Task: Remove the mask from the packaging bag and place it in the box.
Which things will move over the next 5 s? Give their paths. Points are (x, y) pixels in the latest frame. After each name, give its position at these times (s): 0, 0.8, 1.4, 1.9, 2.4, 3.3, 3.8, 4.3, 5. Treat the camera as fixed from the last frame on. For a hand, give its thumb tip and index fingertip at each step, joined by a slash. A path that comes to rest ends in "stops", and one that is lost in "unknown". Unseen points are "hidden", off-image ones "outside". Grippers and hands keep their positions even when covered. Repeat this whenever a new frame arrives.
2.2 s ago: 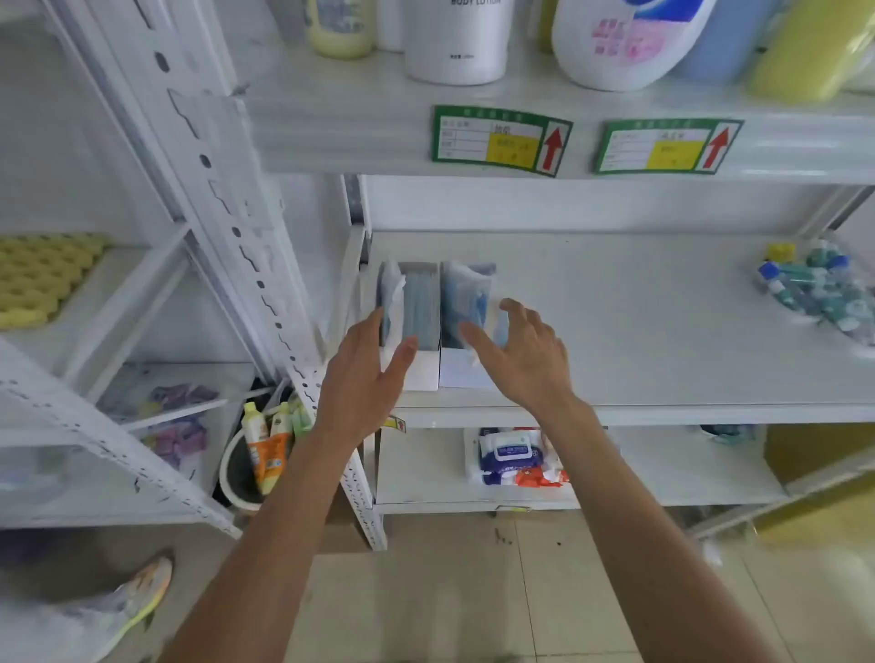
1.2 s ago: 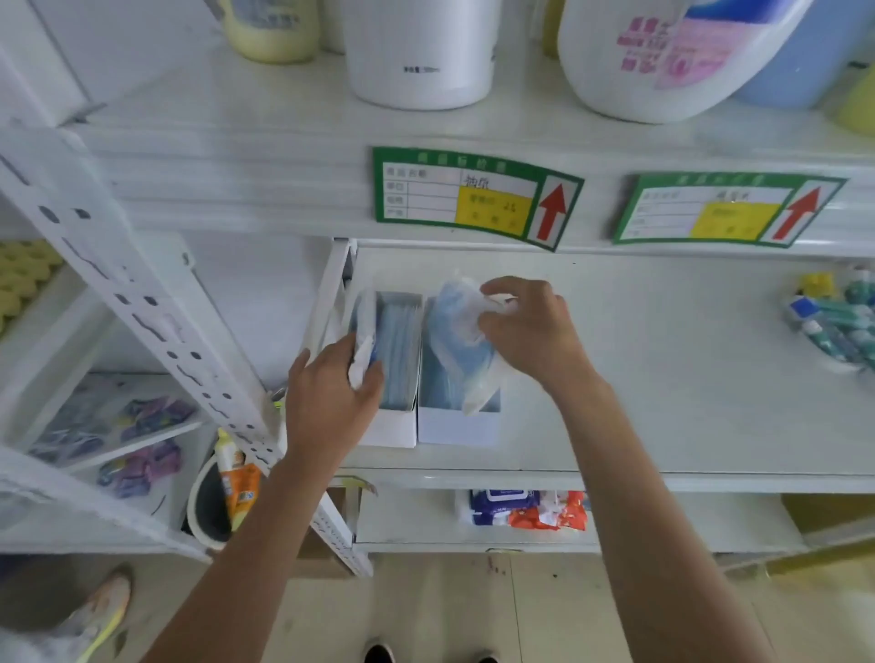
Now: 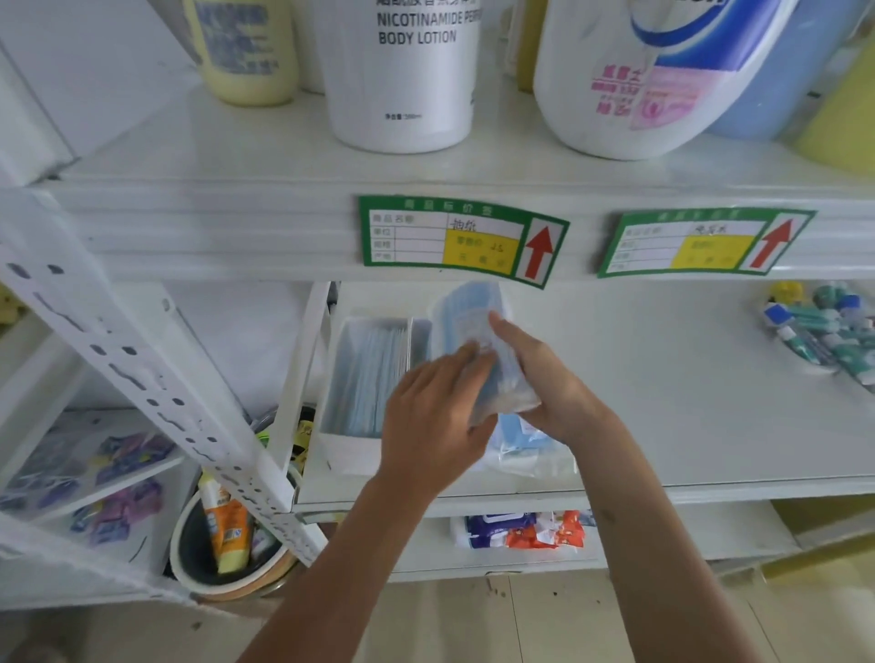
clear plastic bag of blue masks: (526, 440) (529, 408) (497, 394) stops
left hand: (486, 400)/(480, 354) (369, 413)/(372, 388) (345, 407)/(355, 395) (334, 404)/(341, 375) (333, 413)/(346, 375) (317, 411)/(333, 379) (352, 404)/(346, 411) (323, 401)/(332, 412) (362, 403)/(355, 418)
right hand: (485, 318)/(461, 346) (540, 408)/(574, 389) (375, 421)/(376, 394) (368, 402)/(379, 395) (356, 386)/(370, 418) (366, 402)/(376, 423) (369, 400)/(359, 392) (382, 397)/(377, 366) (376, 404)/(354, 401)

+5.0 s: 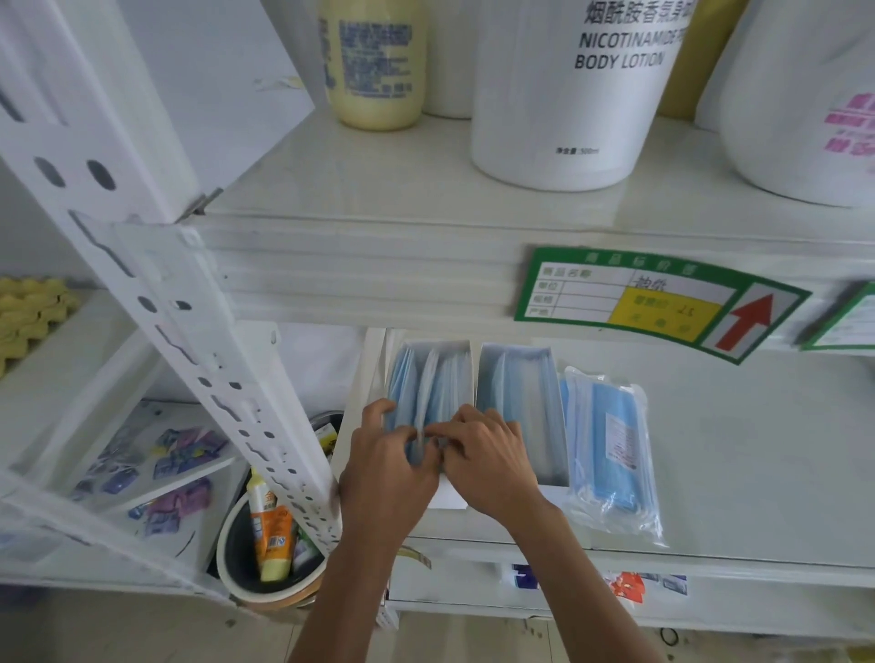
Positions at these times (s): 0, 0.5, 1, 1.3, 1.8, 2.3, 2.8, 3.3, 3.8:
white wrapped mask: (427, 387) (468, 382) (499, 402) (594, 393) (626, 406) (597, 402) (547, 416) (525, 407) (518, 404)
left hand: (433, 436)/(422, 449) (450, 438)/(457, 427) (395, 448)/(423, 430) (415, 438)/(442, 438) (518, 444)/(530, 427) (525, 450)/(524, 439) (496, 451)/(501, 430) (503, 448)/(500, 425) (495, 440)/(503, 416)
right hand: (447, 438)/(421, 430) (457, 406)/(472, 429) (521, 416)/(536, 436) (618, 407)/(633, 439) (640, 417)/(646, 448) (617, 407)/(625, 437) (572, 412)/(605, 431) (539, 405)/(551, 413) (519, 424)/(529, 429)

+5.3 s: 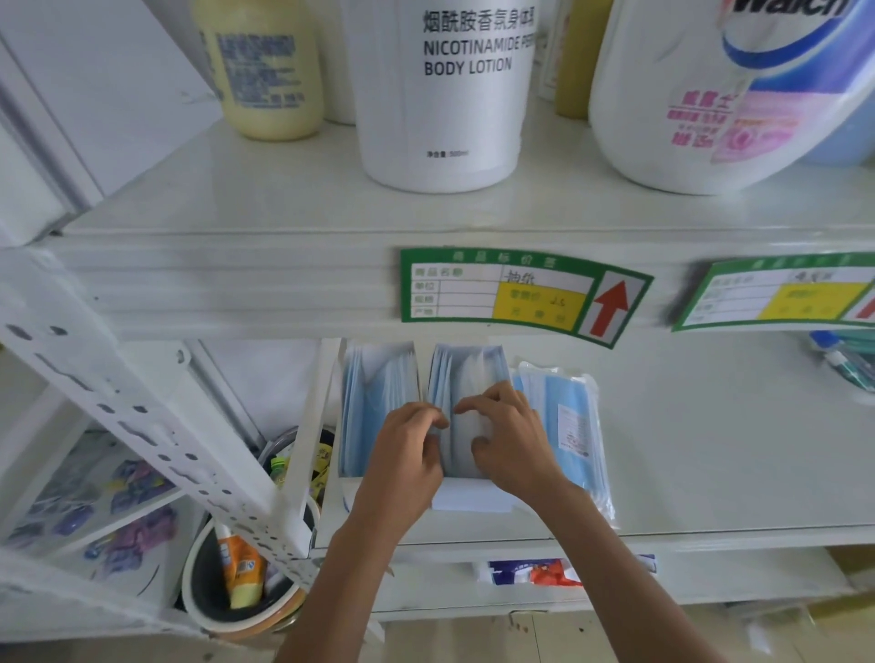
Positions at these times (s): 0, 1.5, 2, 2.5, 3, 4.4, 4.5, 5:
blue wrapped mask: hidden hidden hidden hidden (447, 381) (435, 383) (409, 391) (395, 404)
left hand: (430, 436)/(447, 424) (441, 437)/(446, 429) (449, 439)/(448, 420) (432, 433)/(449, 406) (455, 445)/(443, 424) (380, 452)/(384, 472) (377, 457)/(374, 485) (345, 470)/(356, 428)
right hand: (478, 441)/(456, 409) (462, 417)/(466, 392) (475, 426)/(469, 402) (460, 409)/(453, 416) (442, 408)/(453, 380) (470, 363)/(488, 375) (435, 363)/(429, 358) (395, 367)/(394, 353)

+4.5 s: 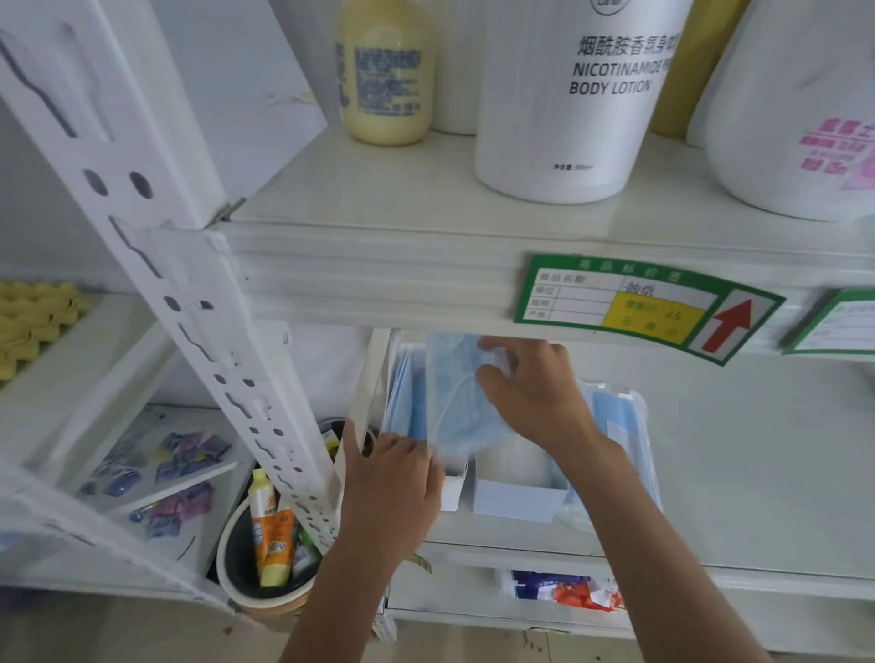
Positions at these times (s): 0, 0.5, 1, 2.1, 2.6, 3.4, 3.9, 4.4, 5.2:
blue wrapped mask: (465, 392) (446, 404) (428, 392) hidden hidden hidden hidden hidden hidden
left hand: (429, 453)/(423, 480) (396, 463)/(410, 423) (412, 414)/(419, 407) (429, 458)/(417, 424) (412, 454)/(410, 422) (401, 466)/(408, 419) (417, 458)/(427, 418) (418, 447)/(422, 435) (405, 453)/(411, 416)
right hand: (493, 367)/(487, 362) (451, 368)/(448, 354) (430, 378)/(428, 343) (438, 428)/(444, 411) (414, 427)/(427, 393) (441, 431)/(441, 413) (445, 450)/(454, 422) (452, 457)/(453, 440) (439, 439)/(448, 450)

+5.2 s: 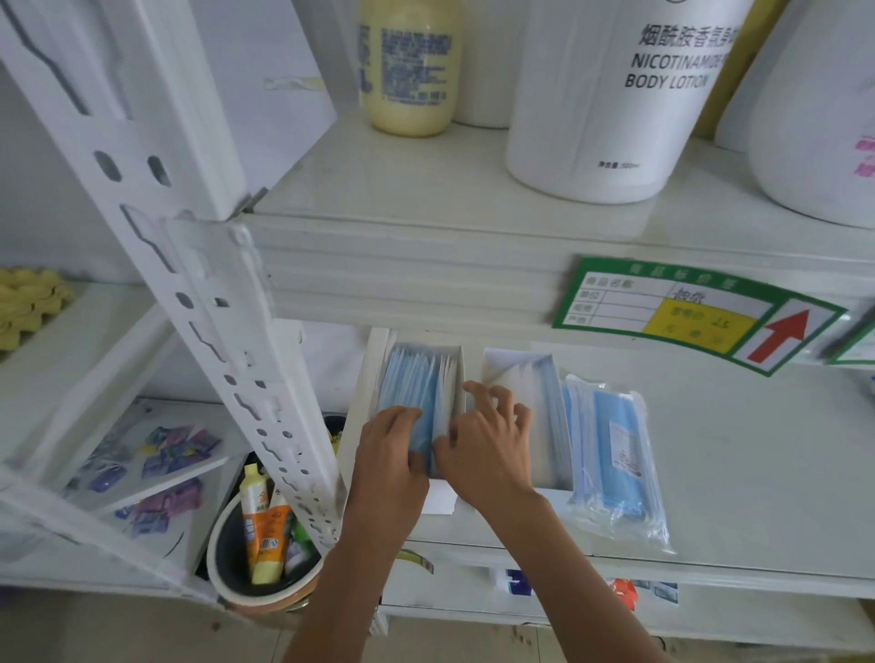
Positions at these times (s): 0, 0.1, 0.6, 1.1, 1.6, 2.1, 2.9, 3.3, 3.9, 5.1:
thin bunch of white wrapped masks: (446, 392) (445, 392) (526, 415) (523, 410) (515, 405) (514, 386) (498, 383) (498, 383) (498, 383) hidden
left hand: (409, 453)/(415, 415) (407, 453)/(418, 412) (441, 441)/(450, 410) (481, 453)/(489, 452) (490, 467)/(506, 458) (527, 432)/(544, 415) (513, 444)/(510, 433) (497, 459)/(523, 424) (516, 448)/(511, 429) (514, 452)/(543, 410)
right hand: (443, 439)/(452, 449) (445, 437)/(450, 452) (571, 386)/(576, 411) (557, 407)/(588, 426) (535, 413)/(546, 440) (525, 462)/(523, 436) (542, 463)/(538, 432) (536, 452)/(534, 431) (535, 449)/(536, 427) (545, 451)/(553, 433)

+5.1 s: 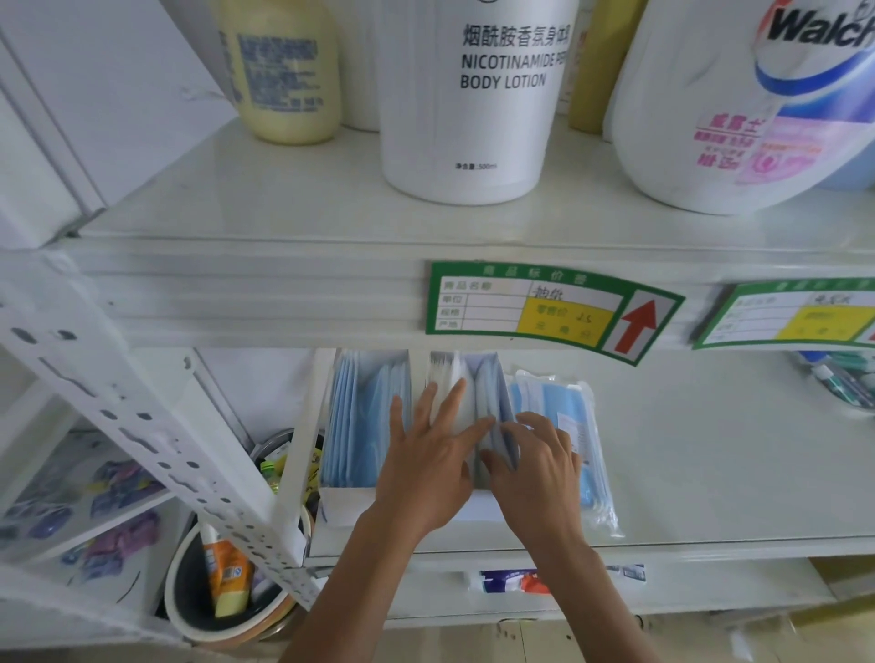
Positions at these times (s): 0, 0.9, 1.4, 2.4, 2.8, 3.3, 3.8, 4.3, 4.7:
stack of blue wrapped masks: (491, 399) (498, 411) (492, 419) (413, 408) (342, 406) (334, 408) (348, 401) (321, 400) (358, 400)
left hand: (462, 453)/(488, 409) (490, 444)/(476, 439) (444, 440)/(458, 410) (395, 460)/(386, 390) (333, 468)/(311, 410) (322, 456)/(299, 412) (329, 461)/(306, 411) (321, 470)/(291, 407) (336, 455)/(318, 399)
right hand: (492, 449)/(500, 431) (521, 429)/(513, 428) (516, 429)/(513, 426) (414, 397)/(413, 392) (382, 477)/(393, 452) (350, 454)/(365, 403) (385, 425)/(379, 405) (402, 420)/(390, 435) (394, 426)/(400, 452)

